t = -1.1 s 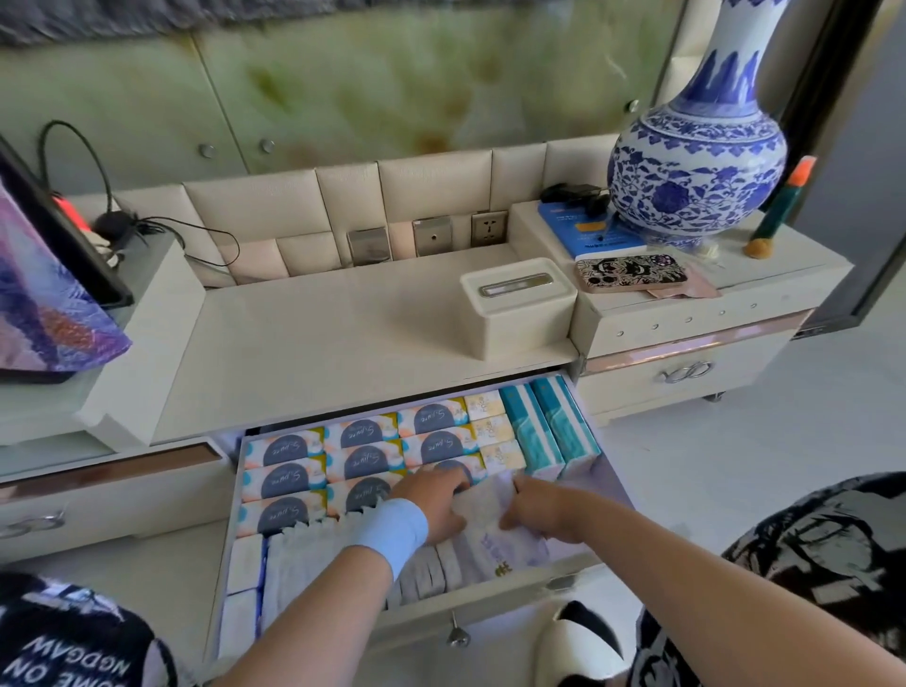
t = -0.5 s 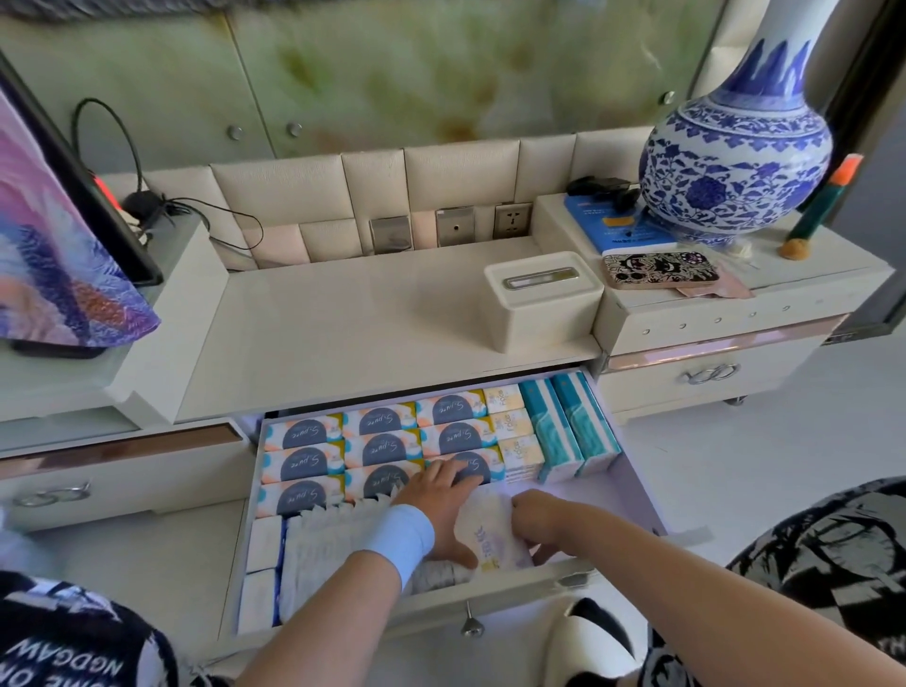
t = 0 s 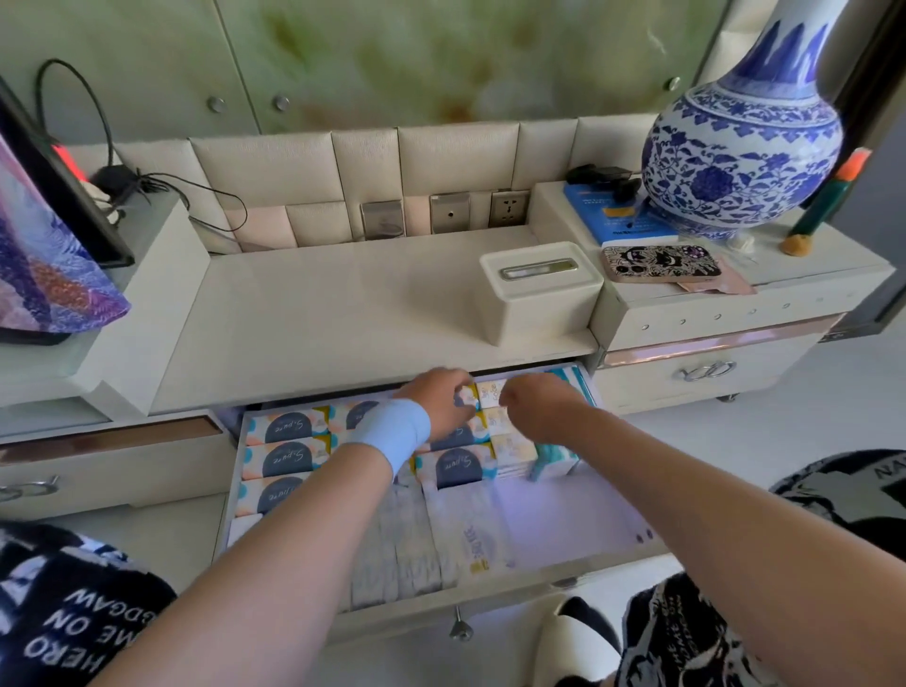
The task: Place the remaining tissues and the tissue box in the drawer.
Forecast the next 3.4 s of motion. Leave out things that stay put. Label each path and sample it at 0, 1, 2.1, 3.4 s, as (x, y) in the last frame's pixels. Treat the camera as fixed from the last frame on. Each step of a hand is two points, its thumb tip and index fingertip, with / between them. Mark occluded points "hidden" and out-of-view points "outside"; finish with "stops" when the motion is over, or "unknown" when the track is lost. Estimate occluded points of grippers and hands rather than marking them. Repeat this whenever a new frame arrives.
cream plastic tissue box: (539, 292) (489, 316) (576, 499) (569, 492)
left hand: (472, 406)/(470, 383) (461, 344)/(449, 298) (460, 534)/(486, 514) (431, 596)/(441, 536)
right hand: (518, 401)/(505, 398) (503, 345)/(484, 303) (608, 548)/(570, 488) (535, 567)/(516, 516)

